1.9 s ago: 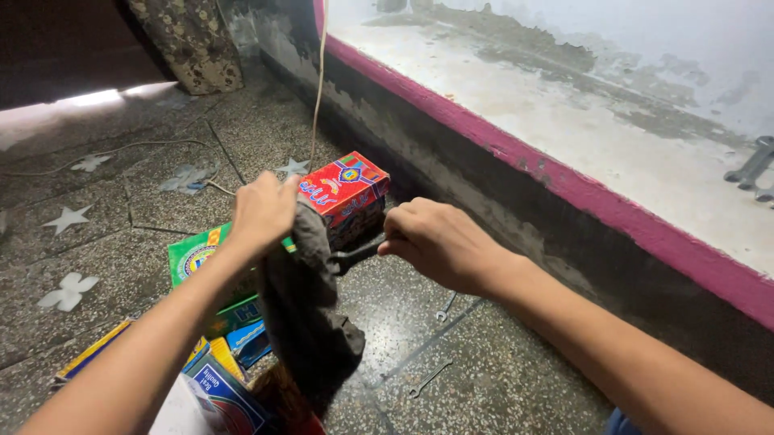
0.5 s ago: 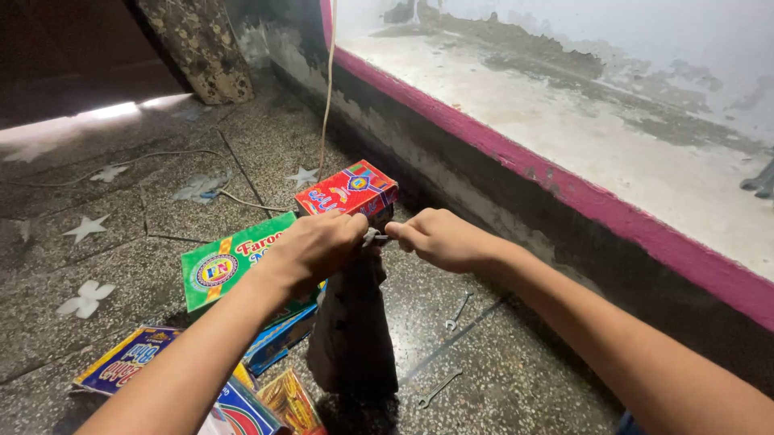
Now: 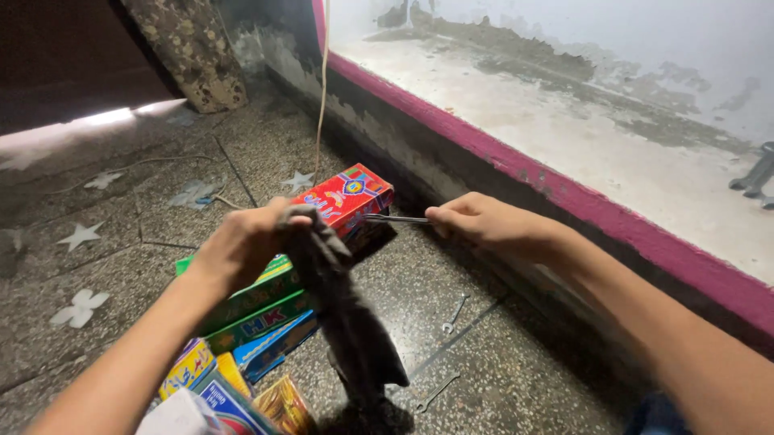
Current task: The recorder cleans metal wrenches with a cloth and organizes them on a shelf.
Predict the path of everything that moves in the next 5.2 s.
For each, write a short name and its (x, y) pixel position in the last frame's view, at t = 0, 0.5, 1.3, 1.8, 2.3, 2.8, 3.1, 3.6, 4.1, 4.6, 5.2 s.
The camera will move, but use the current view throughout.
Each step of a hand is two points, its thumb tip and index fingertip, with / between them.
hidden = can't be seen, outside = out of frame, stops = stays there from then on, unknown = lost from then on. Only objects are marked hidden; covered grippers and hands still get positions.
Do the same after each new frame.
dark grey cloth: (345, 308) (356, 279) (359, 286) (365, 281) (364, 286) (368, 270) (380, 287) (384, 300) (361, 314) (356, 321) (360, 322)
large steel wrench: (409, 220) (403, 219) (391, 214) (392, 202) (394, 215) (408, 192) (385, 216) (375, 222) (382, 230) (390, 238) (391, 230)
left hand: (304, 223)/(296, 214) (357, 197)/(361, 208) (355, 195)/(349, 201) (340, 181)/(346, 198) (362, 223)/(354, 220) (325, 183)/(352, 199) (352, 191)/(377, 204) (356, 189)/(372, 203) (388, 251)/(381, 240) (388, 257)/(385, 249) (396, 262)/(389, 252)
right hand: (428, 213)/(452, 242) (423, 214)/(436, 248) (404, 214)/(418, 223) (393, 207)/(426, 208) (405, 212)/(431, 220) (422, 196)/(433, 213) (386, 235)/(388, 247) (364, 251)/(377, 266) (385, 211)/(395, 221) (394, 222)/(386, 233) (380, 238)/(373, 213)

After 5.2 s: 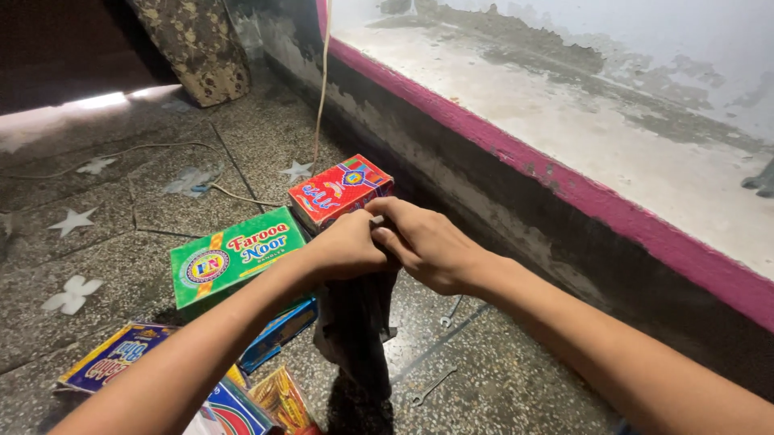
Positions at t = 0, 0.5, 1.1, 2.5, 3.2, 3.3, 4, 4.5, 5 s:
dark grey cloth: (357, 320) (339, 312) (319, 308) (328, 296) (349, 309) (348, 312) (346, 298) (335, 323) (339, 318)
large steel wrench: (390, 226) (391, 218) (389, 217) (397, 199) (403, 204) (407, 211) (405, 207) (387, 232) (393, 212)
left hand: (395, 259)/(388, 248) (370, 240)/(366, 227) (363, 221)/(354, 207) (340, 179)/(345, 185) (348, 210)/(364, 201) (362, 225)/(370, 223) (324, 182)/(346, 198) (365, 201)/(356, 225) (359, 182)/(342, 218)
right hand: (378, 234)/(372, 208) (404, 212)/(418, 216) (402, 206)/(412, 240) (429, 182)/(435, 220) (439, 188)/(440, 223) (438, 191)/(440, 224) (433, 191)/(435, 225) (408, 219)/(415, 236) (419, 190)/(430, 218)

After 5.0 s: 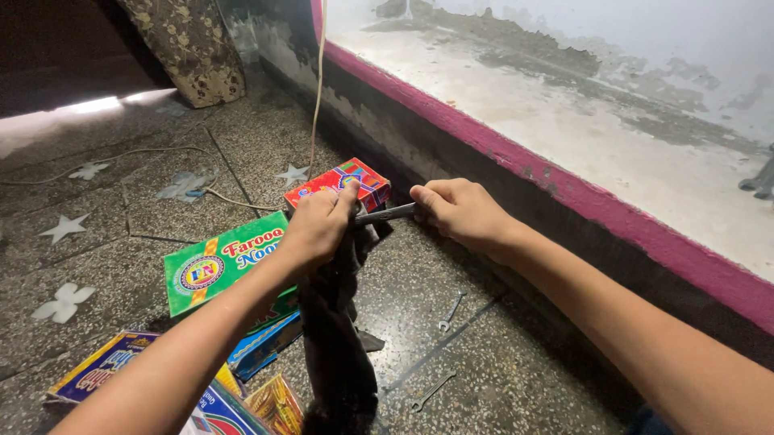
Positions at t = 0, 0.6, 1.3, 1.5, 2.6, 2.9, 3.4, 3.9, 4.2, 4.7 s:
dark grey cloth: (334, 320) (305, 317) (345, 352) stops
large steel wrench: (388, 214) (422, 192) (542, 127) (671, 128) hidden hidden hidden outside outside outside
left hand: (354, 183)/(337, 219) (323, 208)/(306, 197) (493, 102)/(495, 135) (648, 144)/(618, 167) outside outside outside outside/(770, 157) outside/(771, 162) (773, 164)/(764, 160)
right hand: (415, 192)/(426, 220) (451, 169)/(460, 200) (602, 94)/(603, 135) (723, 85)/(697, 115) outside outside outside outside outside outside

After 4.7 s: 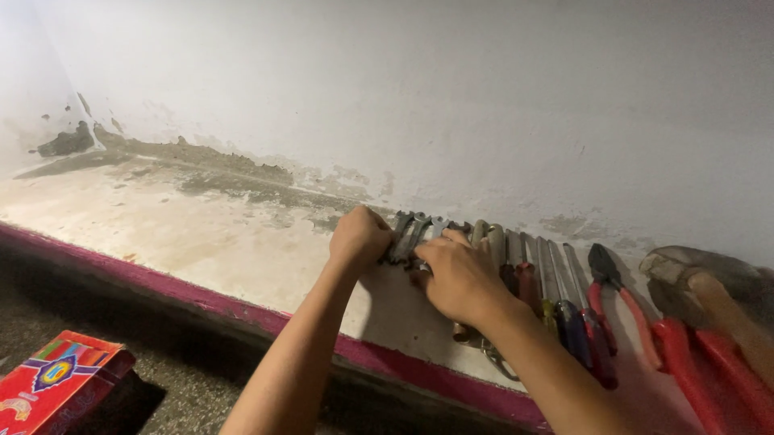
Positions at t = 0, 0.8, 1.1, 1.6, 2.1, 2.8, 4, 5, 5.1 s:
large steel wrench: (395, 237) hidden hidden (322, 294) stops
left hand: (389, 238)/(387, 234) (381, 237)/(378, 237) (300, 265)/(295, 265) (133, 405)/(125, 400) outside outside outside outside outside
right hand: (437, 277)/(420, 250) (401, 247)/(392, 234) (315, 258)/(307, 250) (179, 409)/(172, 407) outside outside outside outside outside

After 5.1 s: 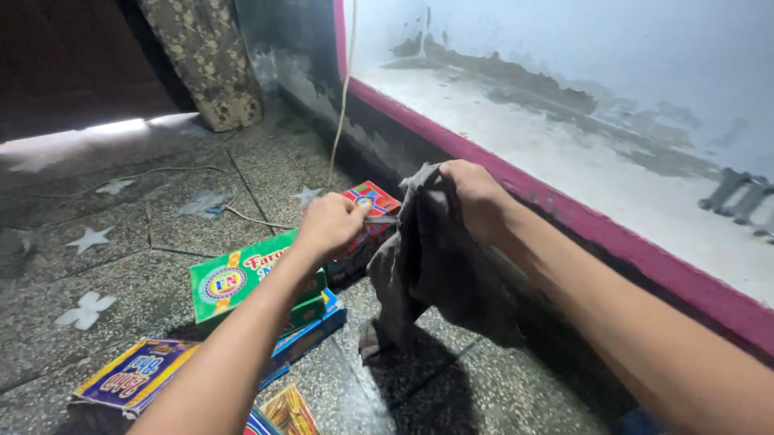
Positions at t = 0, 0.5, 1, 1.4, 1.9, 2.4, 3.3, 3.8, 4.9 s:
dark grey cloth: (433, 260) (439, 312) (443, 292) (429, 282) (468, 293) (432, 298) (417, 303) (457, 289) (423, 313)
small silver wrench: (379, 220) (415, 235) (404, 221) (403, 205) (410, 225) (395, 229) (388, 216) (367, 208) (387, 210)
left hand: (369, 207)/(357, 223) (412, 218)/(406, 246) (392, 197)/(395, 225) (391, 180)/(390, 205) (407, 198)/(399, 223) (395, 200)/(391, 232) (378, 179)/(369, 212) (326, 172)/(331, 200) (343, 177)/(347, 201)
right hand: (436, 173)/(415, 183) (454, 234)/(442, 230) (453, 212)/(439, 212) (451, 197)/(441, 199) (449, 187)/(452, 189) (425, 232)/(421, 230) (421, 224)/(420, 225) (471, 185)/(455, 186) (437, 209)/(423, 212)

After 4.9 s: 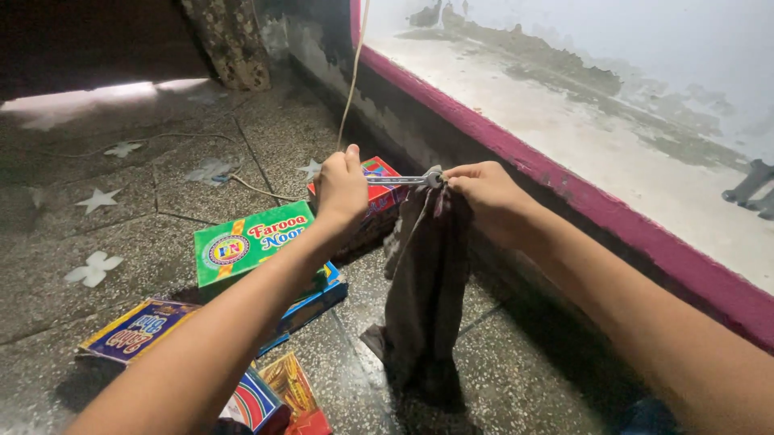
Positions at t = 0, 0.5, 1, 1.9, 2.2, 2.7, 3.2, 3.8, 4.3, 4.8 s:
dark grey cloth: (426, 284) (421, 276) (426, 295) (456, 280) (438, 268) (412, 293) (439, 265) (427, 266) (415, 271) (423, 274)
small silver wrench: (394, 180) (397, 183) (397, 185) (424, 174) (416, 187) (409, 189) (432, 179) (415, 183) (396, 183) (388, 181)
left hand: (351, 144)/(353, 169) (358, 146)/(357, 170) (360, 149)/(360, 177) (394, 143)/(391, 170) (398, 154)/(398, 179) (392, 150)/(389, 176) (414, 139)/(411, 161) (379, 142)/(378, 168) (371, 138)/(375, 157) (363, 138)/(370, 154)
right hand: (446, 181)/(431, 184) (448, 183)/(436, 185) (455, 193)/(445, 190) (462, 152)/(474, 173) (444, 151)/(434, 144) (425, 204)/(433, 202) (471, 141)/(458, 167) (458, 154)/(454, 153) (429, 202)/(413, 187) (410, 182)/(414, 188)

